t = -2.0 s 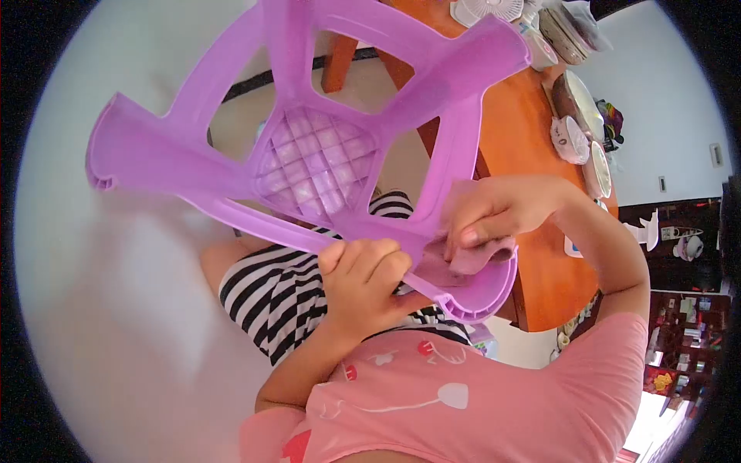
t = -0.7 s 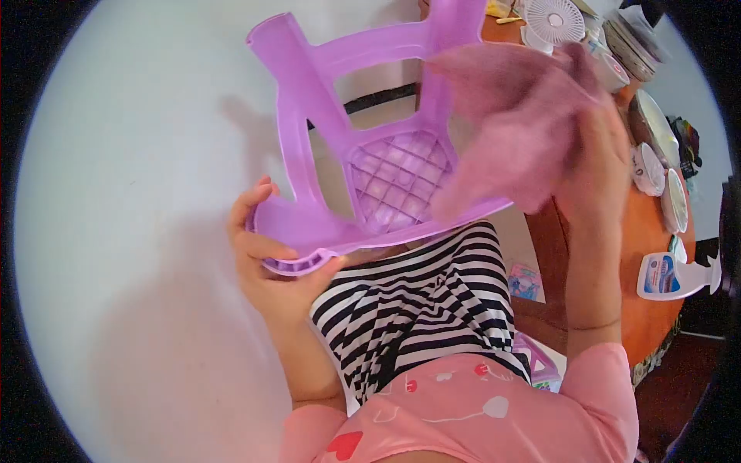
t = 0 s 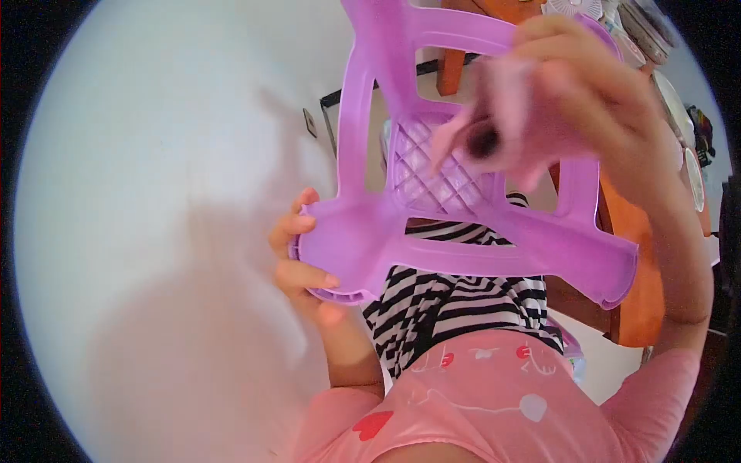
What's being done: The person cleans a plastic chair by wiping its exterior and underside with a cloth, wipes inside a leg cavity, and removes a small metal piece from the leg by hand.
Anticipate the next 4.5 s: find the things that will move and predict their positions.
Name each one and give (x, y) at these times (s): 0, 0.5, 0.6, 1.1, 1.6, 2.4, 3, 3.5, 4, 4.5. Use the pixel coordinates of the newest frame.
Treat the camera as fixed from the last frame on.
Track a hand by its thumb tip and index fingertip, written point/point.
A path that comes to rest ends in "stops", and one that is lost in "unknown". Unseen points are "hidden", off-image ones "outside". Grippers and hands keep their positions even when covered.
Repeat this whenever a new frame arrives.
purple plastic stool: (440, 171) (399, 181) (404, 166) (424, 157) (421, 140) (418, 148) (429, 133) (422, 139) (432, 135) (428, 127)
pink cleaning cloth: (504, 122) (368, 252) (386, 220) (354, 248) (393, 203) (351, 242) (333, 241) (311, 248) (340, 224) (346, 209)
left hand: (355, 323)/(323, 272) (332, 327)/(292, 284) (336, 321)/(296, 276) (322, 305)/(287, 261) (301, 302)/(282, 250) (276, 301)/(278, 237) (290, 274)/(287, 210) (298, 280)/(292, 221) (297, 286)/(290, 222) (292, 288)/(278, 225)
right hand: (556, 88)/(526, 73) (370, 258)/(366, 262) (385, 231)/(384, 234) (359, 252)/(355, 259) (389, 214)/(389, 213) (353, 249)/(349, 240) (342, 238)/(353, 226) (340, 237)/(340, 222) (347, 203)/(356, 195) (338, 204)/(351, 197)

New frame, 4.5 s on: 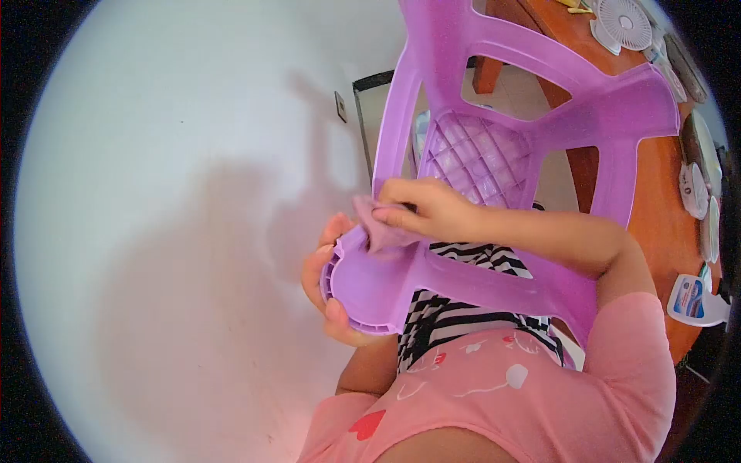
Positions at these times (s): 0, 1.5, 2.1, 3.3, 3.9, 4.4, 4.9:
purple plastic stool: (478, 160) (463, 164) (469, 162) (487, 146) (475, 160) (466, 172) (475, 170)
pink cleaning cloth: (382, 226) (395, 215) (333, 304) (424, 203) (424, 263) (408, 272) (401, 282)
left hand: (327, 309)/(315, 244) (302, 303)/(319, 250) (315, 288)/(330, 239) (324, 300)/(342, 252) unknown
right hand: (375, 221)/(388, 212) (428, 237)/(416, 229) (387, 306)/(361, 313) (418, 212)/(419, 212) (437, 283)/(441, 276) (424, 280)/(418, 274) (425, 287)/(410, 280)

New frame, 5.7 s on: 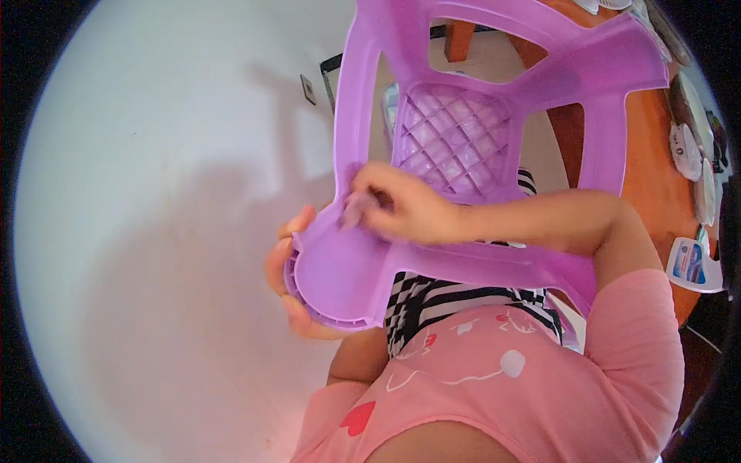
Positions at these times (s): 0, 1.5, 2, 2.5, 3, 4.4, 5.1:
purple plastic stool: (456, 139) (468, 122) (473, 132) (450, 126) (447, 139) (515, 160) (447, 173)
pink cleaning cloth: (359, 206) (342, 139) (366, 176) (412, 180) (383, 218) (638, 48) (461, 95)
left hand: (283, 304)/(283, 236) (288, 306)/(291, 228) (305, 331)/(309, 246) (303, 346)/(309, 256) (297, 322)/(302, 219) (544, 302)/(494, 290) (235, 190)/(179, 172)
right hand: (366, 202)/(366, 192) (350, 133)/(346, 124) (381, 198)/(373, 186) (406, 197)/(400, 190) (399, 234)/(396, 242) unknown

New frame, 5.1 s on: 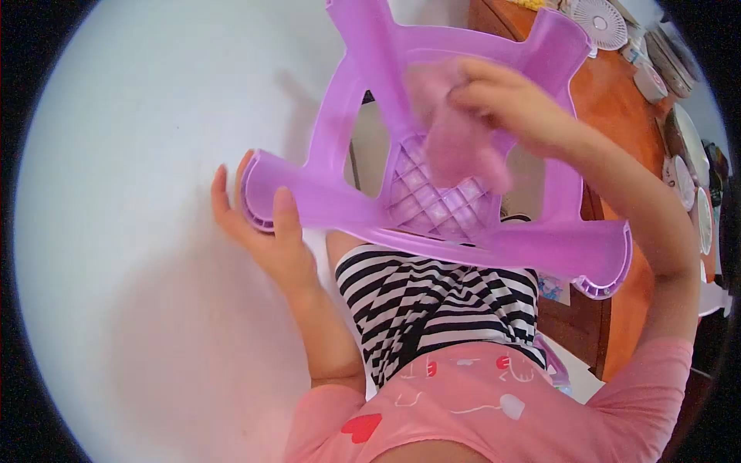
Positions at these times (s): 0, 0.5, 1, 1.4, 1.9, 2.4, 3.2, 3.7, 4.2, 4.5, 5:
purple plastic stool: (441, 194) (445, 202) (449, 159) (466, 150) (469, 155) (465, 151) (468, 190) (455, 200) (445, 196) stops
pink cleaning cloth: (454, 133) (305, 129) (345, 154) (340, 145) (354, 151) (406, 164) (253, 82) (273, 99) (279, 105) (237, 89) (270, 84)
left hand: (275, 190)/(227, 169) (247, 142)/(255, 106) (249, 101)/(272, 73) (264, 84)/(286, 63) (259, 86)/(282, 57) (260, 83)/(284, 56) (259, 94)/(275, 77) (260, 104)/(282, 80) (246, 99)/(270, 71) (246, 99)/(266, 77) (253, 96)/(270, 68)
right hand: (461, 96)/(448, 95) (310, 131)/(302, 118) (349, 154)/(333, 142) (348, 153)/(329, 138) (360, 159)/(346, 142) (412, 183)/(399, 182) (284, 105)/(273, 78) (294, 126)/(280, 99) (294, 140)/(284, 112) (263, 113)/(263, 94) (284, 112)/(288, 99)

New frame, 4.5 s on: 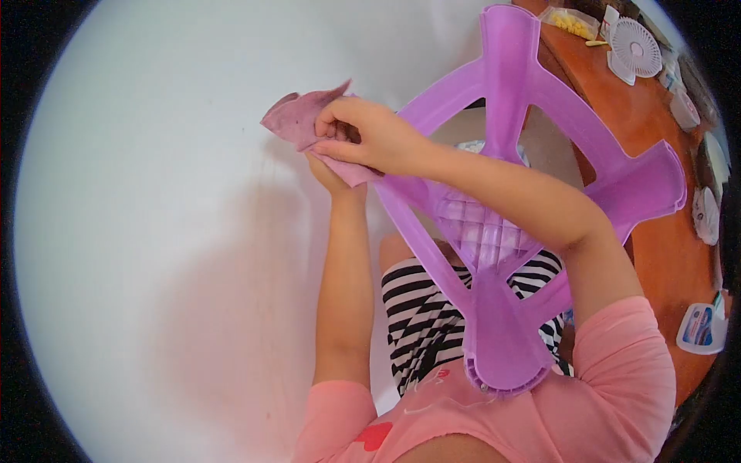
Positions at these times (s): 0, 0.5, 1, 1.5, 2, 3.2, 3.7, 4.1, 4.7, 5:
purple plastic stool: (486, 226) (489, 226) (491, 226) (496, 228) (497, 232) (491, 207) (488, 208) (491, 202) (497, 213) (505, 196)
pink cleaning cloth: (303, 125) (334, 121) (344, 128) (362, 137) (379, 154) (414, 234) (419, 227) (419, 223) (462, 287) (389, 168)
left hand: (309, 131)/(326, 110) (315, 128)/(330, 102) (313, 132)/(334, 106) (315, 127)/(338, 99) (325, 130)/(351, 101) (332, 129)/(325, 123) (314, 135)/(336, 122) (316, 133)/(335, 120) (317, 134)/(338, 121) (312, 143)/(342, 137)
right hand: (329, 150)/(328, 132) (348, 149)/(351, 136) (353, 158)/(356, 146) (375, 169)/(374, 160) (386, 178)/(385, 171) (424, 255)/(419, 244) (433, 257)/(427, 242) (422, 236)/(416, 226) (461, 288)/(453, 282) (391, 182)/(391, 172)

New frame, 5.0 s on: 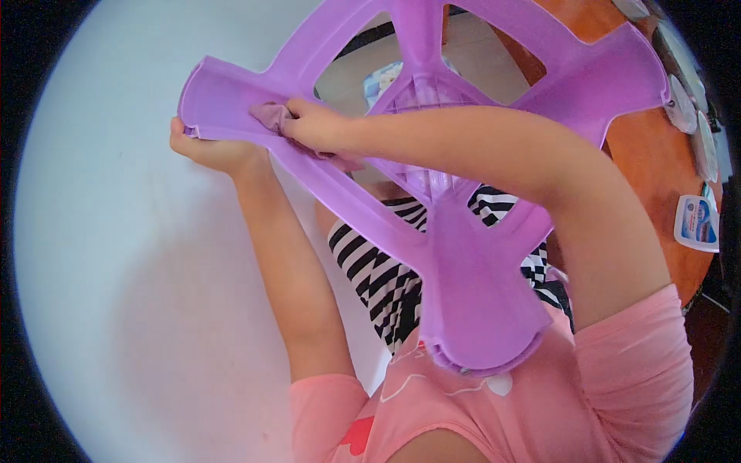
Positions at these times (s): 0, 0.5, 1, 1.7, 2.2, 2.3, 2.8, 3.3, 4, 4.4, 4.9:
purple plastic stool: (426, 104) (441, 137) (412, 99) (360, 99) (356, 120) (353, 122) (373, 118) (376, 121) (389, 127) (430, 125) (443, 113)
pink cleaning cloth: (278, 119) (426, 239) (377, 169) (324, 194) (346, 204) (346, 202) (340, 212) (337, 215) (331, 210) (317, 196) (304, 180)
left hand: (174, 127)/(203, 105) (170, 107)/(195, 79) (269, 216)/(228, 184) (410, 224)/(274, 189) (411, 221)/(271, 183) (405, 230)/(257, 188) (320, 285)/(260, 262) (307, 295)/(255, 266) (252, 259)/(242, 254) (260, 297)/(247, 283) (226, 235)/(210, 239)
right hand: (284, 134)/(284, 123) (451, 248)/(424, 244) (387, 177)/(366, 161) (347, 213)/(330, 204) (363, 214)/(345, 212) (363, 212)/(346, 209) (367, 208)/(349, 205) (368, 206)/(350, 205) (365, 217)/(341, 209) (365, 204)/(339, 199) (357, 190)/(333, 188)

